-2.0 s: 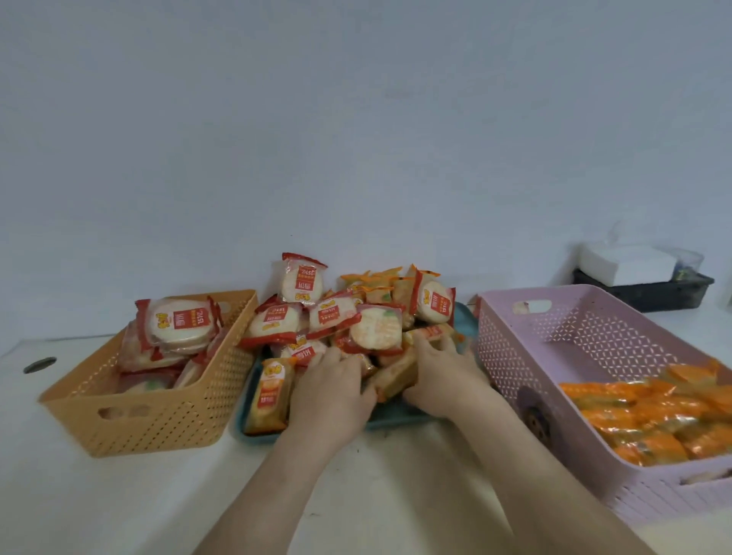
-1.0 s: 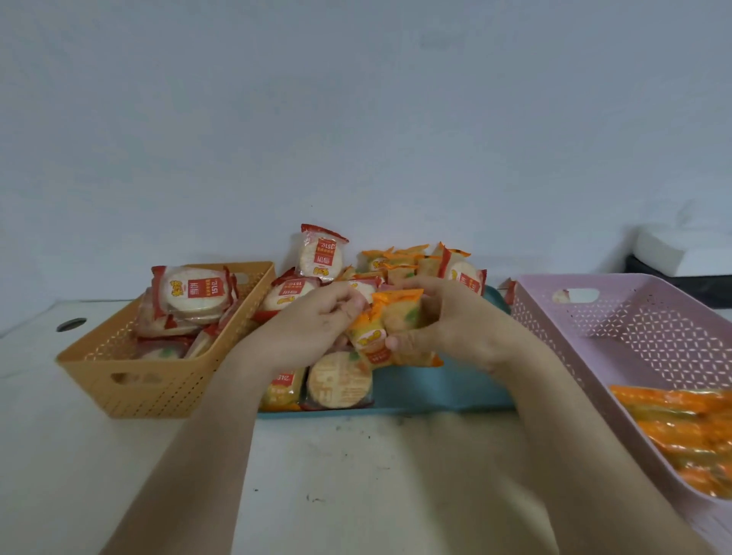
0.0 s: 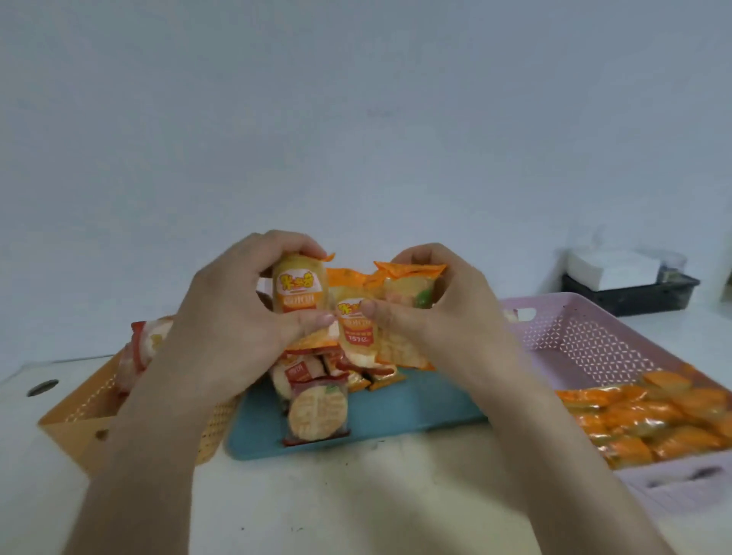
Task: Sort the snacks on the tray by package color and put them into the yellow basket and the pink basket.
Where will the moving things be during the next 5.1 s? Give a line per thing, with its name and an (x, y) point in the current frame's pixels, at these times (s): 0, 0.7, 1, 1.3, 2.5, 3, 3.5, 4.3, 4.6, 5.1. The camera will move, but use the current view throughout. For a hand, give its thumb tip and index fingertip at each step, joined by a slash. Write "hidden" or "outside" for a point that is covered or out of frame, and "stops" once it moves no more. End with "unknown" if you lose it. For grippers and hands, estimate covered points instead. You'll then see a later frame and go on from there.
bunch of orange snack packs: (387, 316) (598, 334) (603, 359) (612, 372) (602, 400) hidden hidden hidden hidden hidden
orange snack pack: (302, 300) (575, 335) (589, 355) (589, 365) (587, 410) hidden hidden hidden hidden hidden
bunch of orange snack packs: hidden hidden hidden hidden hidden (430, 355) (399, 340) (361, 321) (375, 348) (338, 304)
red round rice cracker pack: (326, 333) (326, 333) (326, 333) (326, 333) (326, 333) (326, 333) (321, 320) (306, 321) (300, 321) (303, 329)
left hand: (338, 326)/(331, 253) (583, 325)/(570, 299) (607, 369)/(590, 347) (611, 369)/(563, 391) (557, 376)/(564, 365) (405, 351)/(415, 340) (348, 370)/(333, 331) (341, 347)/(326, 297) (329, 352)/(308, 331) (285, 296)/(290, 297)
right hand: (356, 307)/(388, 273) (602, 340)/(597, 320) (607, 376)/(585, 355) (616, 384)/(576, 365) (610, 362)/(619, 394) (439, 302)/(422, 288) (362, 348)/(390, 334) (359, 338)/(351, 334) (355, 359)/(364, 351) (350, 286)/(330, 301)

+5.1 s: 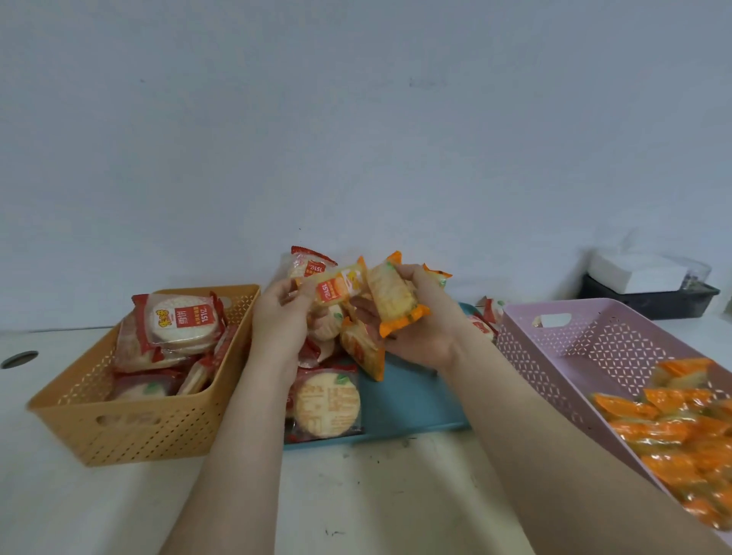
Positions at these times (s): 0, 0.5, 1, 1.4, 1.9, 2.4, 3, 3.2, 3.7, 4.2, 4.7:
pink perforated basket: (623, 400) (623, 400) (623, 400) (623, 400) (623, 400) (623, 400) (623, 400) (623, 400) (662, 442) (579, 516) (591, 540)
bunch of orange snack packs: (372, 291) (389, 263) (534, 269) (627, 373) (627, 373) (627, 373) (627, 373) hidden hidden hidden hidden
orange snack pack: hidden hidden hidden (408, 313) (408, 313) (395, 305) (506, 264) (593, 324) (589, 347) (589, 347) (550, 372)
orange snack pack: hidden hidden hidden (438, 305) (438, 305) (422, 325) (556, 278) (606, 330) (640, 340) (640, 340) hidden
left hand: (311, 278)/(314, 280) (385, 348)/(373, 351) (520, 290)/(504, 254) (555, 309)/(557, 291) (397, 265)/(387, 261) (395, 313)/(394, 287) (508, 261)/(520, 234) (585, 310)/(606, 283) (561, 366)/(546, 337) (433, 415)/(435, 364) (478, 445)/(494, 416)
right hand: (385, 272)/(361, 286) (383, 234)/(380, 258) (515, 231)/(511, 210) (618, 298)/(594, 253) (456, 273)/(451, 247) (411, 312)/(416, 311) (557, 238)/(559, 232) (581, 277)/(577, 288) (664, 343)/(637, 332) (601, 383)/(571, 366) (548, 406)/(485, 401)

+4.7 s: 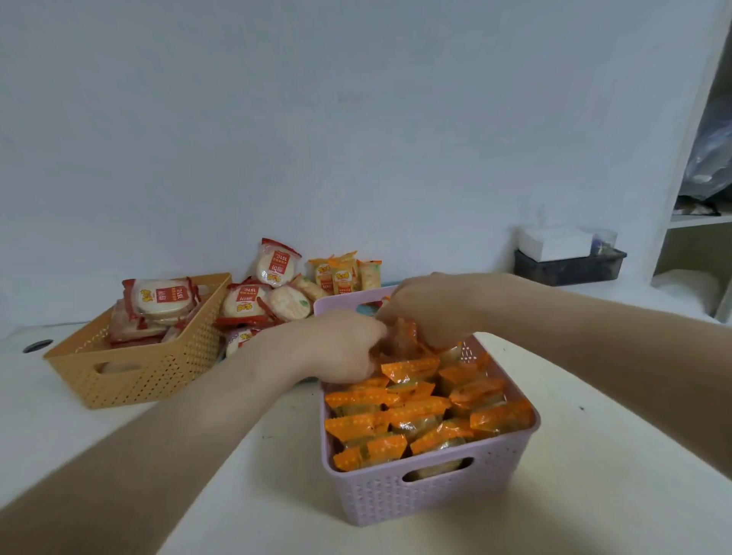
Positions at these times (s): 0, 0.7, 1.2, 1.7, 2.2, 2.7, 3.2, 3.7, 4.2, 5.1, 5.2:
orange snack pack: (435, 311) (393, 341) (394, 354) (402, 345) (404, 350) (404, 350) hidden hidden hidden hidden hidden
orange snack pack: hidden hidden hidden (430, 320) (440, 322) (441, 333) stops
left hand: (368, 361)/(390, 346) (359, 360)/(360, 365) (360, 333)/(384, 341) (416, 344)/(392, 370) (384, 330)/(396, 329) (377, 333)/(339, 343) (405, 339)/(396, 357) (408, 348)/(401, 361) (382, 343)/(360, 364) (345, 275)/(315, 256) (350, 279)/(317, 266)
right hand: (422, 331)/(383, 335) (388, 313)/(417, 334) (378, 330)/(417, 354) (426, 320)/(405, 314) (436, 345)/(403, 312) (393, 320)/(392, 328) (402, 340)/(386, 339) (381, 309)/(377, 298) (385, 338)/(380, 327) (391, 271)/(396, 273) (383, 276)/(387, 279)

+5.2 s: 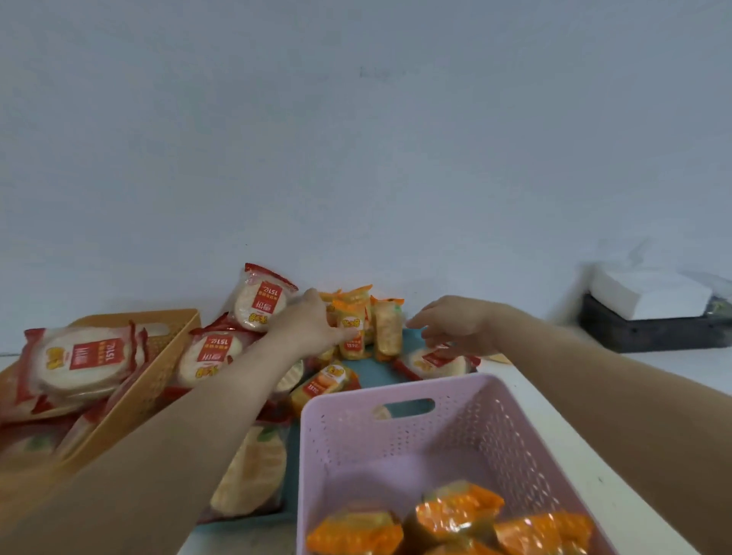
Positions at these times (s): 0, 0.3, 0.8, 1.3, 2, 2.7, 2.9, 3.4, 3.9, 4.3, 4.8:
bunch of orange snack packs: (364, 324) (371, 326) (400, 338) (439, 468) stops
orange snack pack: (323, 387) (323, 387) (311, 396) (295, 410) (413, 338) (517, 457) (525, 485) (510, 476) stops
left hand: (362, 329)/(318, 303) (377, 341)/(360, 311) (390, 373)/(397, 265) (296, 423)/(335, 384) (394, 389)/(362, 336) (415, 427)/(420, 423) (421, 455)/(416, 398) (366, 402)/(393, 393) (411, 389)/(427, 387) (435, 439)/(436, 407) (380, 432)/(391, 449)
right hand: (407, 327)/(411, 328) (373, 346)/(382, 321) (424, 352)/(404, 304) (470, 361)/(455, 344) (447, 322)/(453, 270) (506, 459)/(497, 446) (474, 418)/(472, 397) (465, 399)/(450, 382) (459, 411)/(443, 388) (439, 407)/(442, 387) (428, 403)/(424, 399)

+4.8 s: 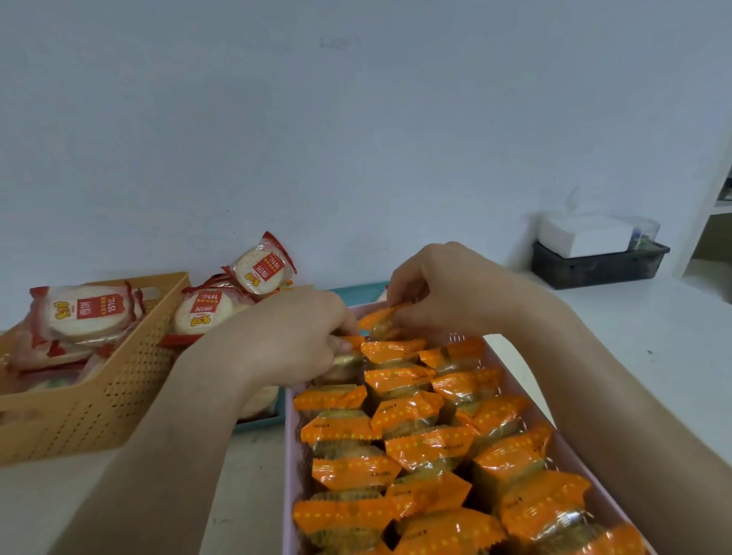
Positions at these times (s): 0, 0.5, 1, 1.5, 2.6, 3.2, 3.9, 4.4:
orange snack pack: (297, 294) (297, 294) (297, 294) (297, 294) (297, 294) (320, 304) (390, 212) (430, 288)
orange snack pack: hidden hidden hidden hidden hidden hidden (309, 225) (373, 301)
left hand: (351, 340)/(361, 355) (385, 313)/(364, 312) (348, 290)/(347, 296) (366, 336)/(366, 313) (270, 280)/(284, 277) (282, 301)/(287, 297) (316, 239)/(293, 210) (382, 303)/(389, 268)
right hand: (388, 314)/(385, 312) (377, 318)/(367, 314) (414, 301)/(405, 301) (397, 331)/(385, 338) (344, 258)/(332, 258) (327, 319)/(309, 309) (387, 207)/(369, 202) (421, 279)/(407, 267)

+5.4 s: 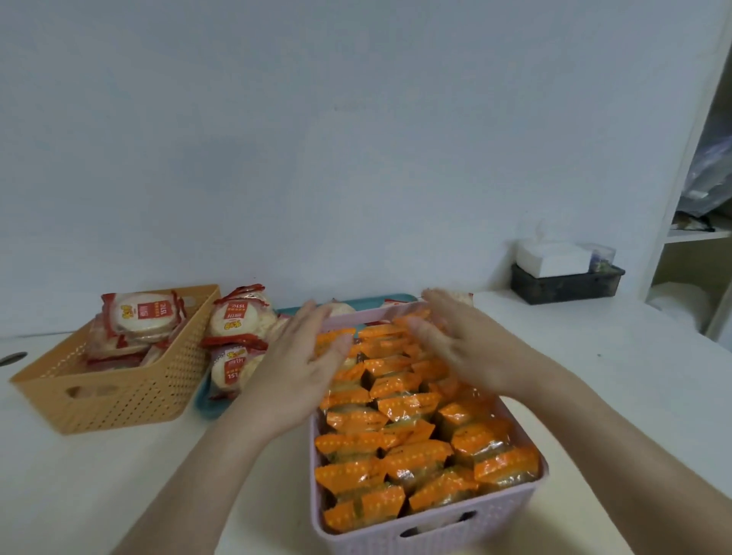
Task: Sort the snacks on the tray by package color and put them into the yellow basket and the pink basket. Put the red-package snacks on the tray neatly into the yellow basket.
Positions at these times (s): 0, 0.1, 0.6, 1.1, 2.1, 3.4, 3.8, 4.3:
pink perforated basket: (421, 433) (421, 433) (414, 427) (496, 392) (570, 347) (516, 307) stops
red round rice cracker pack: (447, 303) (447, 303) (447, 303) (447, 303) (447, 303) (445, 271) (404, 308) (404, 308)
red round rice cracker pack: (267, 380) (267, 380) (267, 380) (267, 380) (267, 380) (267, 380) (267, 380) (315, 373)
red round rice cracker pack: (290, 337) (290, 337) (290, 337) (290, 337) (290, 337) (290, 337) (310, 335) (334, 333)
left hand: (352, 327)/(340, 296) (341, 349)/(340, 318) (340, 407)/(348, 353) (443, 363)/(454, 325) (498, 294)/(488, 279) (429, 272)/(442, 265) (346, 298)/(342, 278) (319, 341)/(314, 319)
right hand: (406, 317)/(414, 288) (424, 325)/(429, 297) (434, 362)/(433, 349) (529, 324)/(512, 309) (530, 260)/(521, 247) (416, 279)/(416, 256) (365, 306)/(357, 291) (356, 344)/(352, 341)

